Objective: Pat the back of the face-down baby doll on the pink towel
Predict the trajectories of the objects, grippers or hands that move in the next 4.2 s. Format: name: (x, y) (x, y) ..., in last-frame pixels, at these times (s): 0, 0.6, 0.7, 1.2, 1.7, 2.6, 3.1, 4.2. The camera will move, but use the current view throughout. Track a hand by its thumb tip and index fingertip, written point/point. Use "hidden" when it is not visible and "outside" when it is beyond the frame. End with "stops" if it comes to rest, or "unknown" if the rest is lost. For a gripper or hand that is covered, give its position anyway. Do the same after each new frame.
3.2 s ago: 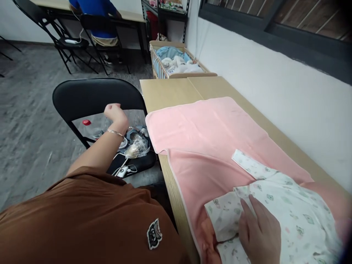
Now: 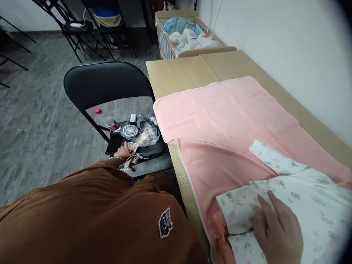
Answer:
left hand: (137, 153)/(125, 142) (129, 134)/(122, 130) (128, 126)/(122, 123) (174, 66)/(169, 53) outside outside outside outside

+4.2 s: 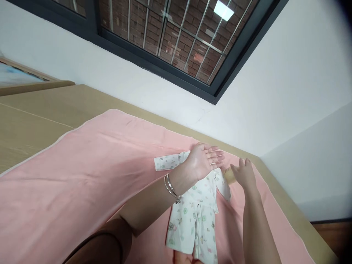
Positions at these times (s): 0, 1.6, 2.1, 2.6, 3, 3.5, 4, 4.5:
baby doll in white patterned pajamas: (197, 194) (197, 194) (197, 194) (197, 194) (197, 194) (194, 187) (194, 185) (193, 183)
right hand: (232, 165)/(240, 159) (209, 224)/(226, 178) outside/(200, 215) (204, 239)/(223, 178) (215, 179)/(210, 167) (198, 166)/(194, 160) (197, 172)/(198, 161) (201, 168)/(204, 159)

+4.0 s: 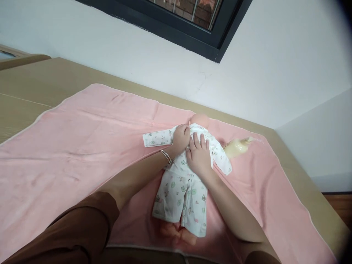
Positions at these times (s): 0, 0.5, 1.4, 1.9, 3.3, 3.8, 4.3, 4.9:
left hand: (187, 128)/(189, 132) (186, 129)/(188, 134) (192, 134)/(196, 134) (194, 134)/(195, 128) stops
right hand: (188, 148)/(191, 136) (193, 143)/(199, 133) (197, 142)/(204, 133) (201, 136)/(203, 131) stops

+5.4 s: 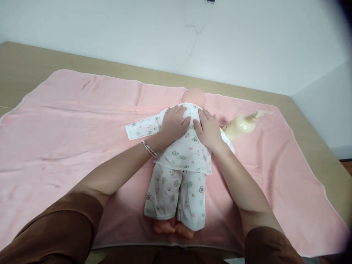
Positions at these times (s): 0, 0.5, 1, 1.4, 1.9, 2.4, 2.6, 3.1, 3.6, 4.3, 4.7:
left hand: (187, 117)/(187, 110) (186, 117)/(185, 115) (187, 118)/(182, 120) (186, 118)/(185, 114) (184, 119)/(181, 118) (185, 119)/(182, 117) (185, 119)/(183, 116) (185, 119)/(187, 115) (186, 120)/(186, 113) (188, 121)/(190, 113) (188, 122)/(188, 118)
right hand: (195, 120)/(198, 109) (194, 122)/(199, 113) (194, 122)/(195, 115) (193, 121)/(195, 110) (192, 123)/(192, 111) (192, 123)/(193, 112) (192, 123)/(193, 114) (192, 123)/(192, 114) (192, 123)/(194, 112) (193, 122)/(193, 112) (192, 124)/(192, 118)

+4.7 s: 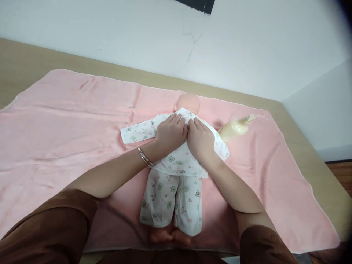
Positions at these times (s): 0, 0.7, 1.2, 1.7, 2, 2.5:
baby doll in white patterned pajamas: (179, 157) (178, 156) (178, 155) (178, 155) (175, 153) (173, 146)
left hand: (185, 125)/(186, 121) (174, 117)/(182, 111) (172, 116)/(180, 110) (173, 115)/(181, 112) (174, 116)/(181, 113) (189, 134)/(189, 123)
right hand: (189, 127)/(189, 120) (182, 136)/(182, 118) (181, 135)/(182, 117) (184, 132)/(183, 117) (180, 134)/(178, 121) (217, 125)/(211, 106)

